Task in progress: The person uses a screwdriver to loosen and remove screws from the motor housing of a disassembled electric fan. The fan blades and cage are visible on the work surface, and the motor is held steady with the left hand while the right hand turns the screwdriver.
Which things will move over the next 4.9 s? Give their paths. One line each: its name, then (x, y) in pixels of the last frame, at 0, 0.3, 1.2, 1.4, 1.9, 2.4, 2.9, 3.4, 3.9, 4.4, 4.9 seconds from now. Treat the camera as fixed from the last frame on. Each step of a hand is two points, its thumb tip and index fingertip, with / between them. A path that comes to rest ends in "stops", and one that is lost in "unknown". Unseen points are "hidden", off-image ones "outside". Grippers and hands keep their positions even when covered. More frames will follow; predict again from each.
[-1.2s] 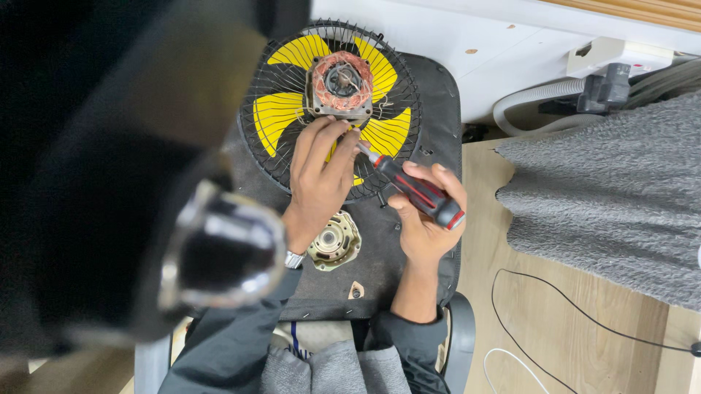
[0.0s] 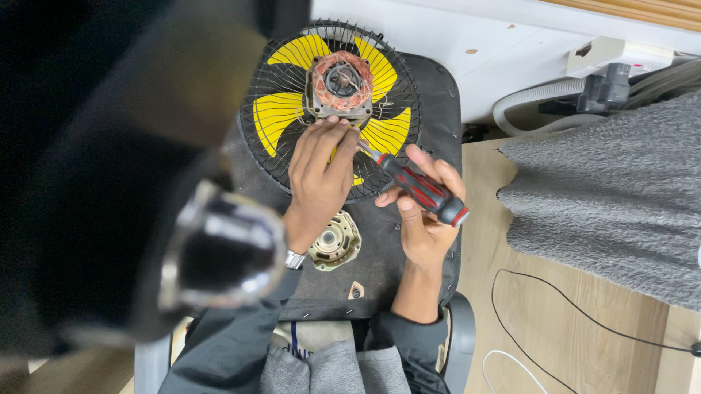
right hand: (406, 204)/(440, 169) (388, 195)/(424, 172) (389, 197)/(436, 170) (392, 208)/(445, 175) (396, 206)/(453, 173) (402, 206)/(442, 174) (392, 195)/(435, 171) (396, 192)/(450, 173) (395, 190)/(445, 169) (380, 199)/(420, 176) (393, 197)/(441, 172)

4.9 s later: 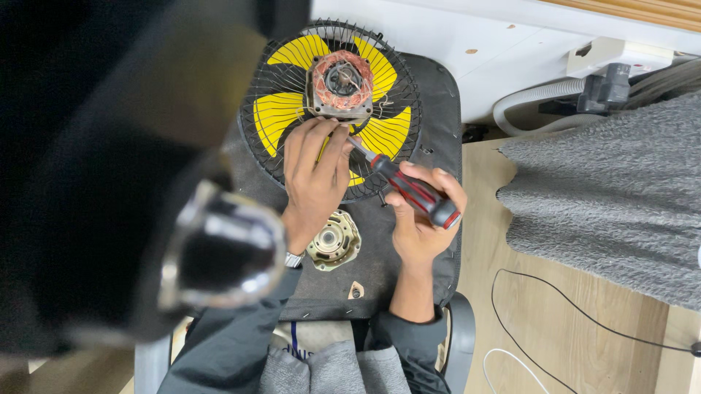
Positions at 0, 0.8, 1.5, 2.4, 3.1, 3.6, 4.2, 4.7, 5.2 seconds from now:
right hand: (392, 197)/(440, 172) (392, 194)/(444, 173) (393, 196)/(442, 168) (389, 200)/(431, 165) (385, 198)/(435, 164) (386, 194)/(434, 158) (393, 197)/(432, 168) (386, 209)/(415, 185) (392, 216)/(430, 171)

